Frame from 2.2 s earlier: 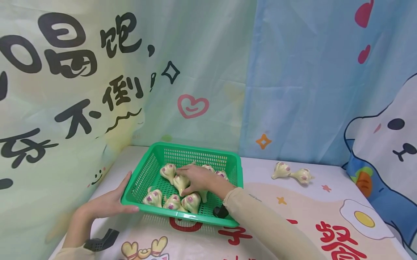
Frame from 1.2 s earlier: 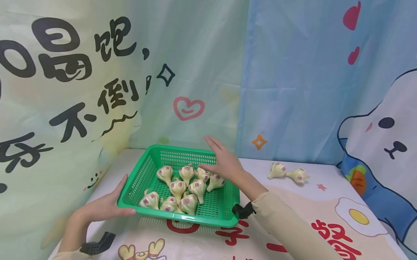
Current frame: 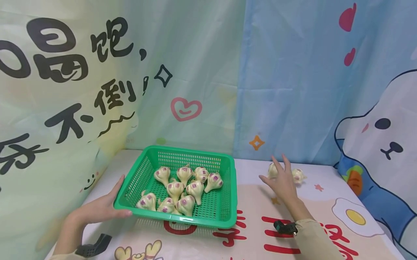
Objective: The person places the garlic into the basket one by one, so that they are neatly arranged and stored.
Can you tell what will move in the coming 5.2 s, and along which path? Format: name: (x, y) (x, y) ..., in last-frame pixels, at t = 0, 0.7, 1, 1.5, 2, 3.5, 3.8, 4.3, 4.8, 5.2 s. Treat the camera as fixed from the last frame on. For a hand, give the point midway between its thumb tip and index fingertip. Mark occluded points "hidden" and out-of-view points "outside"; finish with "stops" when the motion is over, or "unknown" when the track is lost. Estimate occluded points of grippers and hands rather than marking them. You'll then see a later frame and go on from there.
white garlic bulb with purple marks: (274, 171) (274, 171) (273, 171) (272, 170) hidden (269, 166) (265, 165) (258, 164) (252, 165) (248, 166)

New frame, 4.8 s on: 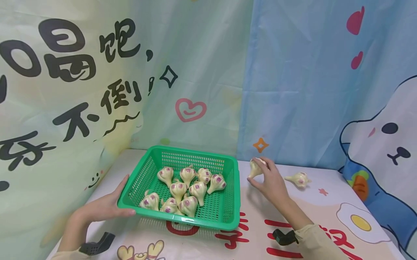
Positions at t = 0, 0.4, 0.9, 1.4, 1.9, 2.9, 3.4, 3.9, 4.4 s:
white garlic bulb with purple marks: (256, 167) (253, 168) (248, 168) (241, 168) (229, 168) (213, 170) (205, 169) (202, 168) (200, 168)
right hand: (254, 168) (251, 169) (248, 169) (242, 170) (230, 170) (213, 171) (206, 168) (202, 167) (201, 168)

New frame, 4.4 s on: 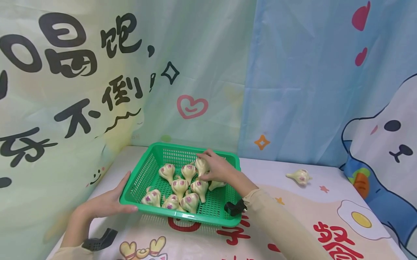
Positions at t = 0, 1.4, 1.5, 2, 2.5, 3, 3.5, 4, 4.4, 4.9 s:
white garlic bulb with purple marks: (202, 165) (192, 178) stops
right hand: (202, 165) (193, 178) (193, 178) (194, 179) (192, 176) (200, 160) (220, 152) (255, 152) (278, 158) (292, 165)

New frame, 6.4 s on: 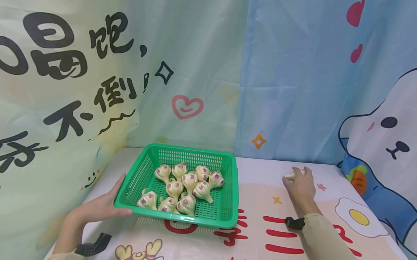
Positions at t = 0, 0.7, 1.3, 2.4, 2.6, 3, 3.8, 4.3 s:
white garlic bulb with purple marks: (295, 176) (297, 175) (293, 172) (278, 170) (275, 168) (272, 163) (254, 158) (235, 156)
right hand: (291, 172) (292, 172) (288, 170) (273, 169) (271, 168) (267, 164) (250, 161) (236, 158)

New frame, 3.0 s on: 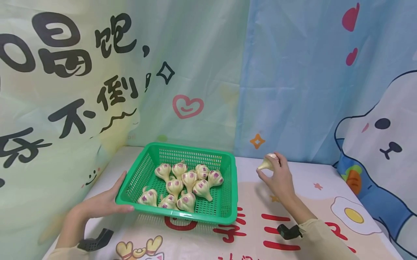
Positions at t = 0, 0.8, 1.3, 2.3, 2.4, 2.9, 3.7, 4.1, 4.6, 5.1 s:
white garlic bulb with purple marks: (270, 162) (253, 156) (235, 154) (210, 146) (207, 146) (201, 151) (196, 166) (193, 166) (191, 168) (188, 171)
right hand: (265, 163) (248, 160) (236, 157) (214, 150) (212, 149) (205, 151) (200, 161) (197, 164) (198, 169) (195, 172)

